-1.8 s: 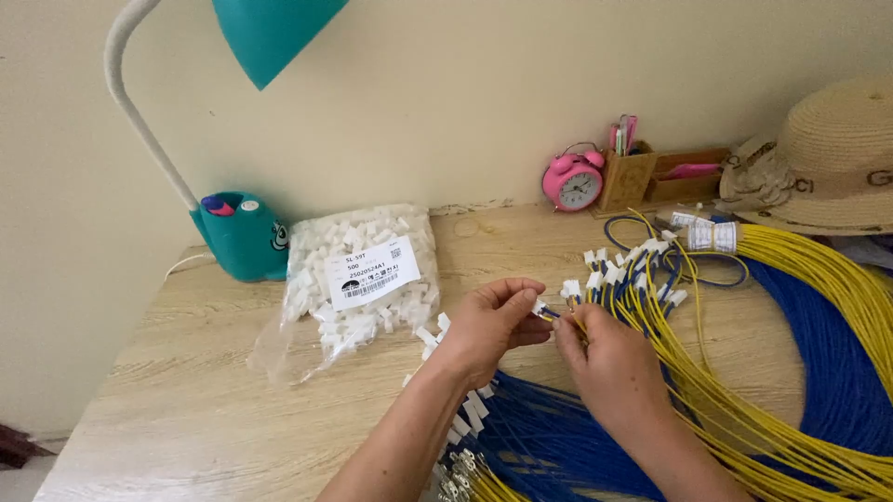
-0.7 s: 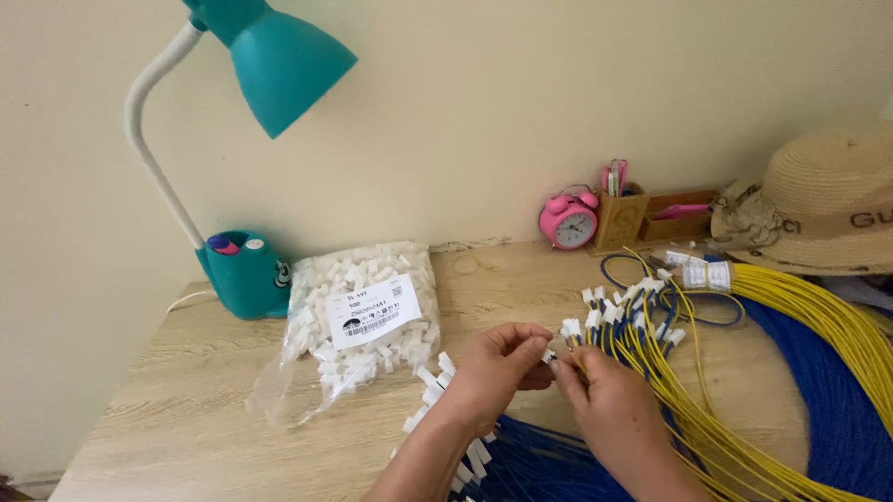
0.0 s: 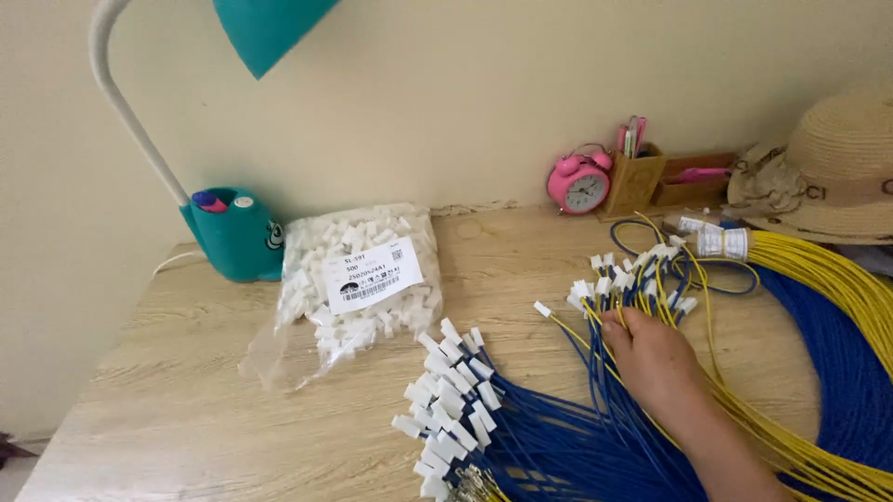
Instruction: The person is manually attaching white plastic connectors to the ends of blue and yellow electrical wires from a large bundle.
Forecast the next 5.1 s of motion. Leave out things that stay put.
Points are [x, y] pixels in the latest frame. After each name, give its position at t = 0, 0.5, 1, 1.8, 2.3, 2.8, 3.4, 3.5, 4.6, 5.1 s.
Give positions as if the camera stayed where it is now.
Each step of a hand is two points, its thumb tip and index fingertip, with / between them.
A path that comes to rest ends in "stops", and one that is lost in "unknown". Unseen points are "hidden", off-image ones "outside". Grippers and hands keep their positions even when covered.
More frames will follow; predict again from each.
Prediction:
yellow wire with metal terminal: hidden hidden [582, 320] [562, 333] [551, 339] [545, 350] [552, 347] [554, 348] [561, 344] [562, 342]
left hand: [704, 437]/[691, 380] [719, 317]/[744, 290] [490, 333]/[495, 320] [482, 386]/[497, 384] [527, 329]/[535, 316] [523, 307]/[530, 308] [526, 305]/[533, 309] [525, 305]/[533, 308] [544, 312]/[546, 312] [545, 313]/[545, 307]
right hand: [608, 325]/[608, 325] [605, 317]/[597, 299] [580, 333]/[592, 328] [576, 343]/[573, 341] [560, 349]/[554, 351] [559, 360]/[555, 366] [557, 361]/[563, 363] [562, 365]/[564, 364] [565, 350]/[571, 354] [571, 347]/[573, 345]

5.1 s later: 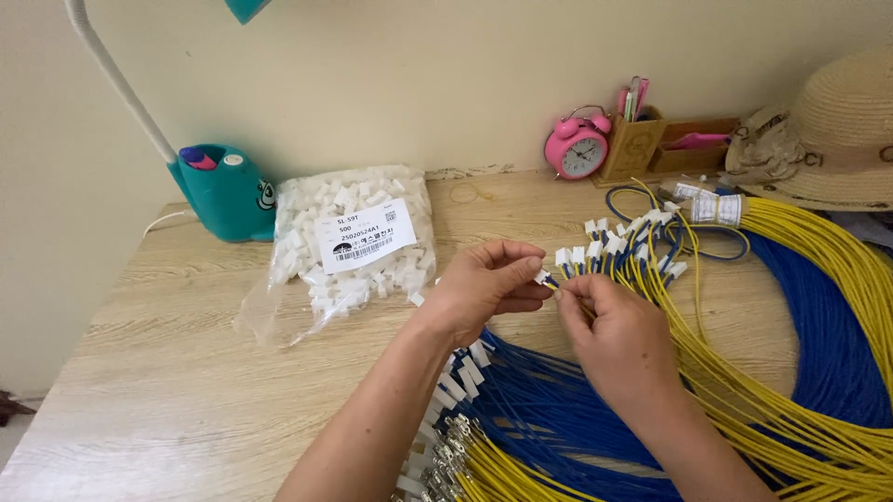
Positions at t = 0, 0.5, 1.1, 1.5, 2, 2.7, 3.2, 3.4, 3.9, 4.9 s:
blue wire with white connector: hidden hidden hidden hidden [493, 320] [500, 296] [507, 309] [504, 308] [501, 301] [526, 279]
small bunch of yellow wires with metal terminals: hidden hidden hidden hidden hidden [552, 358] [561, 279] [555, 282] [577, 284] [551, 295]
left hand: [540, 261]/[541, 256] [551, 265]/[549, 264] [484, 266]/[475, 251] [481, 297]/[471, 302] [487, 283]/[500, 270] [500, 273]/[511, 250] [528, 275]/[537, 262] [530, 271]/[535, 266] [524, 262]/[533, 267] [518, 249]/[511, 258]
right hand: [565, 293]/[566, 292] [567, 291]/[569, 289] [608, 276]/[614, 269] [578, 294]/[590, 276] [518, 482]/[533, 475] [541, 366]/[533, 376] [560, 292]/[556, 303] [553, 297]/[548, 308] [563, 293]/[568, 295] [537, 314]/[534, 329]

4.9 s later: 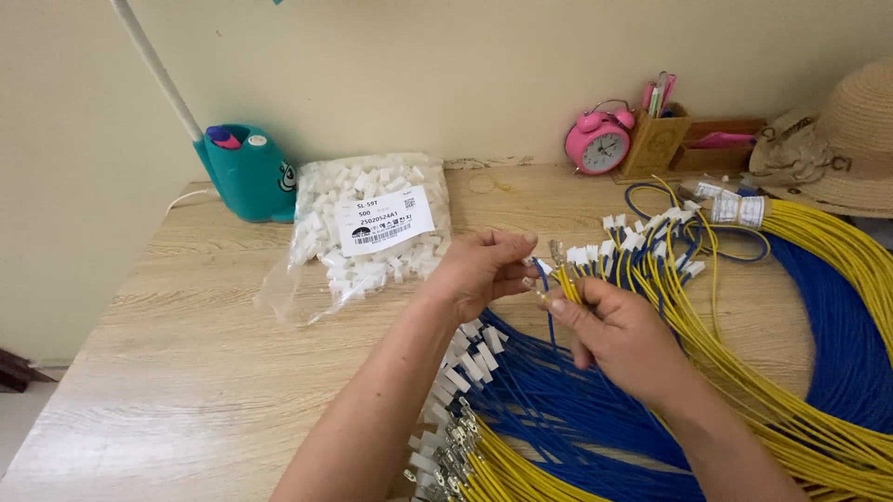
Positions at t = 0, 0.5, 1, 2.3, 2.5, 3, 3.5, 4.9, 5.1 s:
blue wire with white connector: [543, 271] [543, 268] [544, 269] [562, 277] [565, 277] [564, 279] hidden hidden hidden
small bunch of yellow wires with metal terminals: [569, 286] [583, 279] [584, 283] [599, 282] [599, 282] [594, 282] [638, 267] [623, 249] [595, 266]
left hand: [537, 239]/[528, 249] [539, 245]/[528, 255] [541, 244]/[530, 254] [563, 252]/[557, 260] [564, 254]/[558, 262] [567, 257]/[560, 262] [490, 247]/[485, 238] [513, 260]/[513, 262] [522, 254]/[521, 249]
right hand: [554, 304]/[550, 319] [574, 294]/[572, 308] [570, 294]/[575, 311] [582, 288]/[601, 321] [583, 288]/[598, 315] [577, 294]/[592, 307] [613, 274]/[638, 291] [613, 260]/[612, 265] [589, 272]/[588, 278]

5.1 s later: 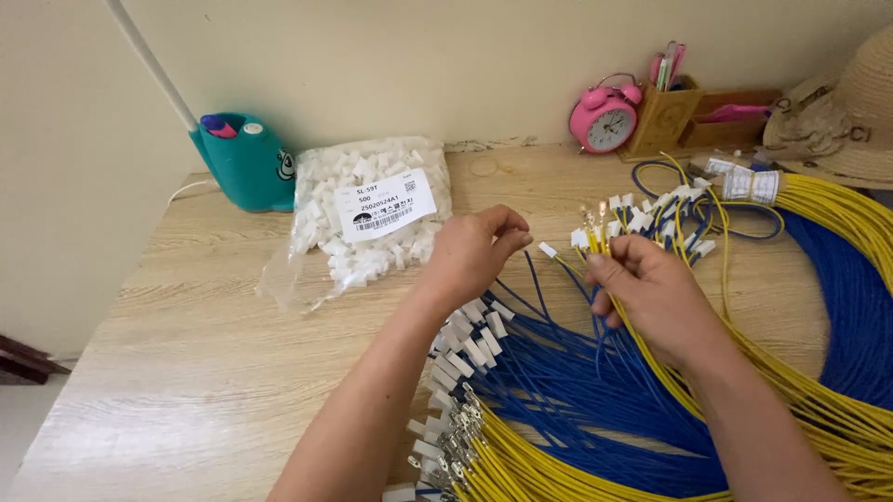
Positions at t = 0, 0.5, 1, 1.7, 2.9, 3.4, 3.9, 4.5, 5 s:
small bunch of yellow wires with metal terminals: [600, 247] [587, 258] [604, 252] [612, 249] [598, 265] [600, 265] [608, 266] [605, 267] [612, 258]
blue wire with white connector: [529, 259] [550, 264] [541, 266] [541, 249] [541, 249] [540, 246] [551, 248] [566, 250] [571, 234]
left hand: [525, 236]/[524, 231] [557, 232]/[566, 221] [548, 226]/[554, 227] [533, 218]/[533, 230] [536, 223]/[530, 239] [536, 222]/[535, 237] [549, 221]/[541, 234] [563, 223]/[557, 237] [570, 227]/[560, 220]
right hand: [594, 254]/[593, 260] [582, 261]/[582, 278] [596, 247]/[595, 265] [593, 256]/[592, 276] [575, 274]/[572, 295] [578, 274]/[569, 293] [580, 276]/[583, 288] [580, 272]/[580, 274] [580, 263]/[589, 273]

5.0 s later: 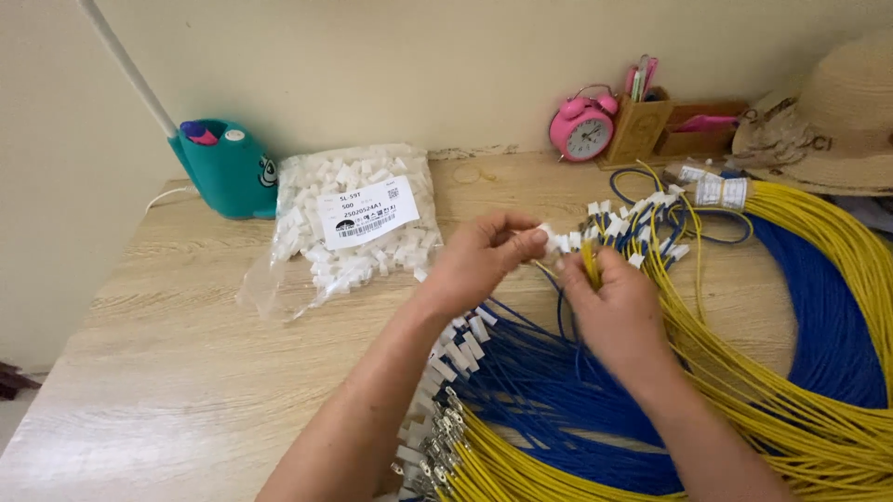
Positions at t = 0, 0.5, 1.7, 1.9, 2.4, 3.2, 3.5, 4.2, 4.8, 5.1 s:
small bunch of yellow wires with metal terminals: [590, 262] [634, 250] [568, 276] [583, 266] [553, 283] [583, 267] [565, 278] [591, 276] stops
blue wire with white connector: hidden [498, 300] [531, 272] [531, 273] [512, 267] [511, 226] [521, 226] [535, 243] [541, 244] [547, 250]
left hand: [550, 232]/[541, 226] [494, 289]/[494, 284] [537, 252]/[541, 247] [529, 252]/[533, 253] [521, 226]/[526, 217] [500, 207]/[502, 214] [512, 211]/[507, 220] [527, 226]/[520, 235] [532, 225]/[523, 228] [539, 233]/[532, 236]
right hand: [560, 267]/[569, 278] [618, 260]/[629, 274] [545, 286]/[549, 287] [556, 277]/[562, 273] [535, 293]/[531, 306] [561, 267]/[552, 278] [545, 283]/[536, 288] [556, 274]/[560, 285] [564, 276]/[567, 291] [570, 279]/[575, 291]

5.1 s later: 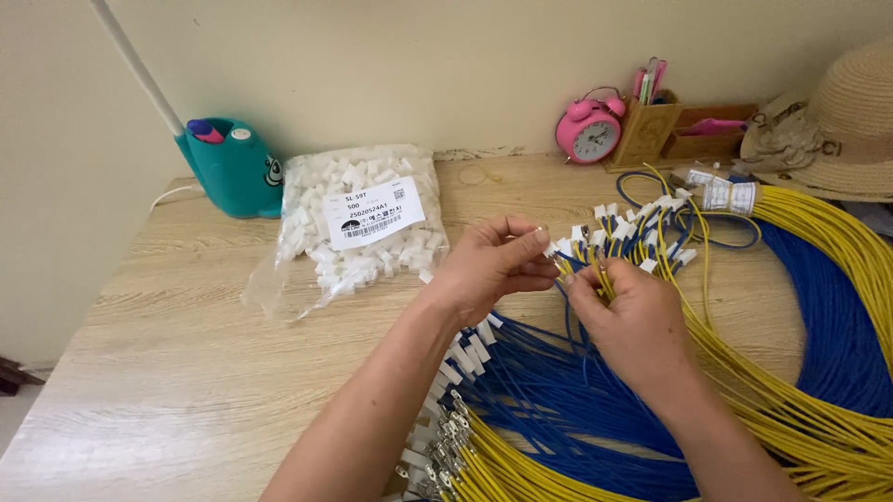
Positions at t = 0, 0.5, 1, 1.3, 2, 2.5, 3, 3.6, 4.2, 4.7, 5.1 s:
small bunch of yellow wires with metal terminals: [603, 280] [605, 279] [601, 283] [616, 270] [632, 260] [575, 271] [556, 278] [592, 275] [548, 275] [556, 274] [559, 269]
blue wire with white connector: hidden hidden hidden hidden hidden [475, 281] [520, 270] [532, 253] [524, 235] [526, 234] [531, 240]
left hand: [547, 235]/[539, 238] [559, 239]/[549, 243] [571, 248]/[558, 252] [541, 242]/[541, 228] [455, 277]/[450, 293] [476, 265]/[478, 247] [544, 244]/[544, 231] [534, 225]/[532, 239] [521, 224]/[522, 215] [520, 222]/[518, 215] [522, 226]/[524, 219]
right hand: [577, 282]/[582, 294] [579, 269]/[584, 278] [579, 270]/[586, 279] [587, 262]/[606, 287] [601, 264]/[616, 259] [560, 275]/[571, 260] [554, 279]/[559, 289] [562, 281]/[570, 264] [560, 286]/[553, 287] [557, 285]/[550, 292] [570, 275]/[565, 283]

